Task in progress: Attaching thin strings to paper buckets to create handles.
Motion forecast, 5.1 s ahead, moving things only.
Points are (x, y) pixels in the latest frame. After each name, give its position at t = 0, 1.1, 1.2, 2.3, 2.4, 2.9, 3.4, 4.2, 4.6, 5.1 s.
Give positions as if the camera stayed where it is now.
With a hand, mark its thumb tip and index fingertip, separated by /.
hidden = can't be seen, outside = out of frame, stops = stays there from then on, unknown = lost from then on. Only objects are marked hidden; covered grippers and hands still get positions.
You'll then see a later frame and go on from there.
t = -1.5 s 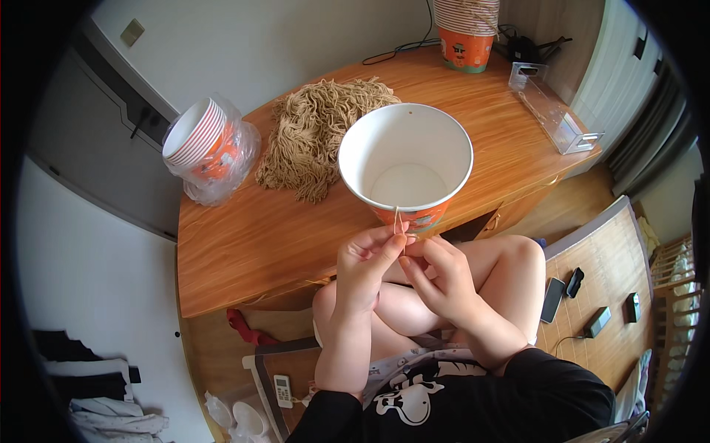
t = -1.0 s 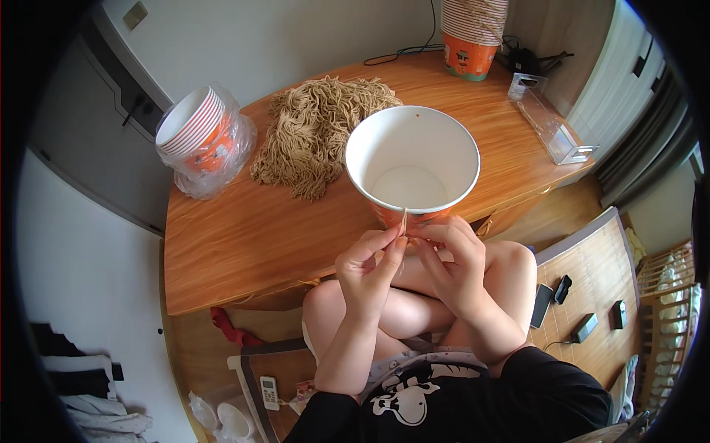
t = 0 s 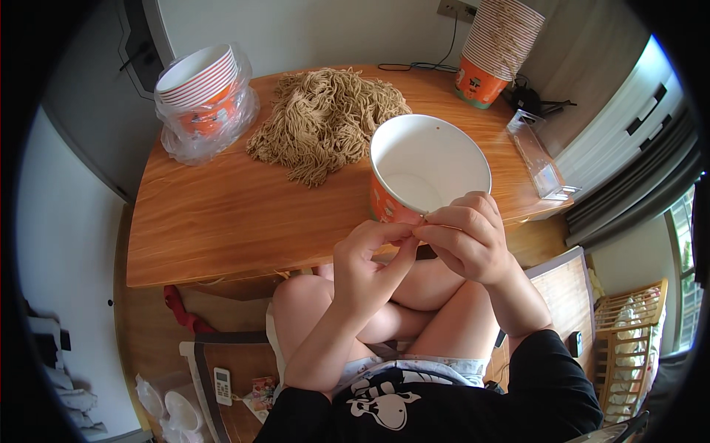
orange and white paper bucket: (428, 169) (428, 170) (428, 171) (428, 169) (429, 169) (428, 168) (430, 168) (427, 168) (411, 168) (410, 163)
left hand: (412, 241)/(412, 228) (408, 237)/(411, 227) (408, 237)/(410, 227) (415, 245)/(412, 235) (416, 245)/(412, 234) (410, 240)/(412, 232) (417, 241)/(414, 227) (428, 252)/(428, 220) (427, 248)/(430, 220) (418, 239)/(420, 213)
right hand: (430, 242)/(422, 228) (431, 238)/(428, 220) (431, 238)/(428, 220) (429, 239)/(428, 219) (430, 234)/(428, 219) (431, 239)/(427, 220) (429, 233)/(434, 221) (431, 237)/(439, 230) (432, 236)/(436, 232) (426, 238)/(432, 234)

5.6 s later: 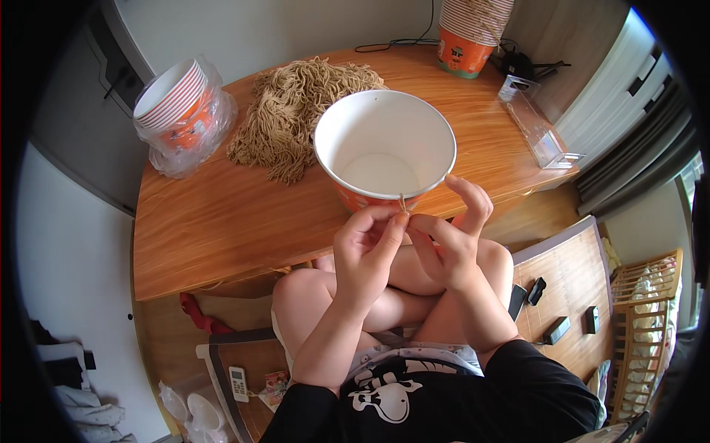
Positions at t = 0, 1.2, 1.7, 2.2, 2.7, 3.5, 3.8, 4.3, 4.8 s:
orange and white paper bucket: (385, 150) (394, 169) (406, 174) (386, 158) (390, 179) (384, 167) (378, 169) (388, 170) (398, 162)
thin tan string: (404, 207) hidden (428, 102) (474, 157) (427, 161) (429, 142) (419, 136) (452, 149) (451, 147)
left hand: (403, 218)/(404, 211) (366, 100)/(374, 68) (411, 112)/(406, 114) (403, 216)/(398, 199) (319, 217)/(340, 218) (380, 234)/(368, 215) (373, 235)/(361, 218) (368, 207)/(370, 187) (388, 178)/(381, 176)
right hand: (411, 228)/(414, 222) (423, 188)/(420, 142) (467, 94)/(456, 80) (525, 147)/(504, 134) (584, 184)/(573, 202) (456, 211)/(435, 199) (432, 189)/(408, 184) (431, 224)/(433, 215) (404, 233)/(412, 229)

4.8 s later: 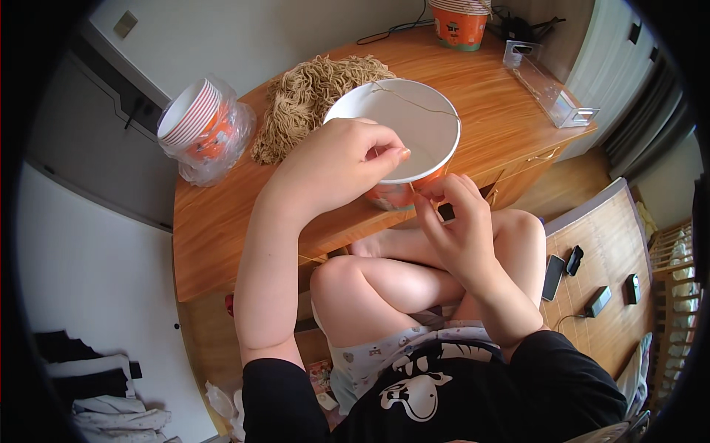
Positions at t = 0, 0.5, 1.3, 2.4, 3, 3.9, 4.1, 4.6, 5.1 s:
orange and white paper bucket: (402, 136) (402, 136) (400, 133) (387, 135) (387, 135) (389, 136) (389, 138) (396, 132) (394, 134)
thin tan string: (455, 116) (455, 117) (452, 116) (452, 119) (450, 132) (453, 132) (453, 130) (453, 139) (440, 137)
left hand: (394, 151)/(390, 152) (404, 171)/(399, 178) (399, 175)/(387, 183) (395, 201)/(395, 199) (396, 205)/(398, 199) (400, 207)/(396, 193) (399, 207)/(399, 196) (391, 201)/(393, 196) (388, 202)/(389, 197)
right hand: (419, 203)/(426, 198) (412, 197)/(417, 191) (407, 196)/(412, 188) (424, 206)/(419, 203) (412, 201)/(408, 195) (407, 212)/(408, 202) (409, 209)/(409, 198) (414, 208)/(412, 199) (416, 213)/(415, 206)

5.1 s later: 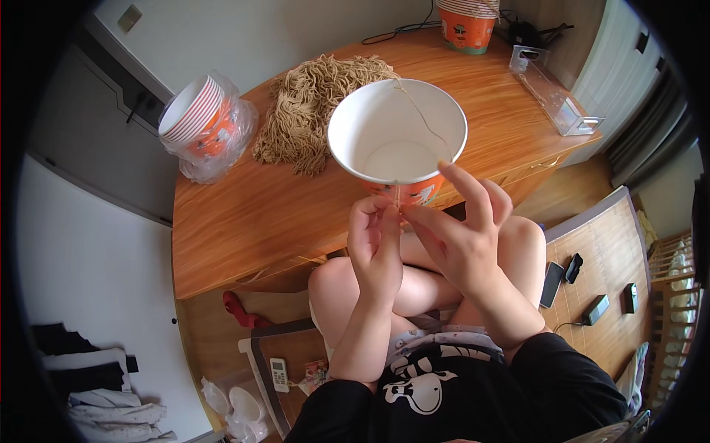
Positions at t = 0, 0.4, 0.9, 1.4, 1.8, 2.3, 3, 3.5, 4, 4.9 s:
thin tan string: (444, 142) (438, 142) (433, 138) (433, 137) (434, 137) (435, 140) (424, 138) stops
left hand: (389, 208)/(391, 202) (398, 213)/(400, 196) (403, 212)/(394, 197) (401, 211)/(402, 194) (399, 211)/(400, 196) (396, 208)/(394, 196) (392, 208)/(388, 201) (406, 201)/(402, 194) (407, 204)/(403, 193) (402, 208)/(395, 203)
right hand: (417, 220)/(416, 213) (421, 218)/(418, 210) (423, 215)/(416, 204) (421, 214)/(415, 208) (420, 216)/(413, 209) (420, 215)/(414, 205) (417, 213)/(410, 201) (421, 198)/(415, 185) (417, 201)/(403, 194) (421, 199)/(405, 188)

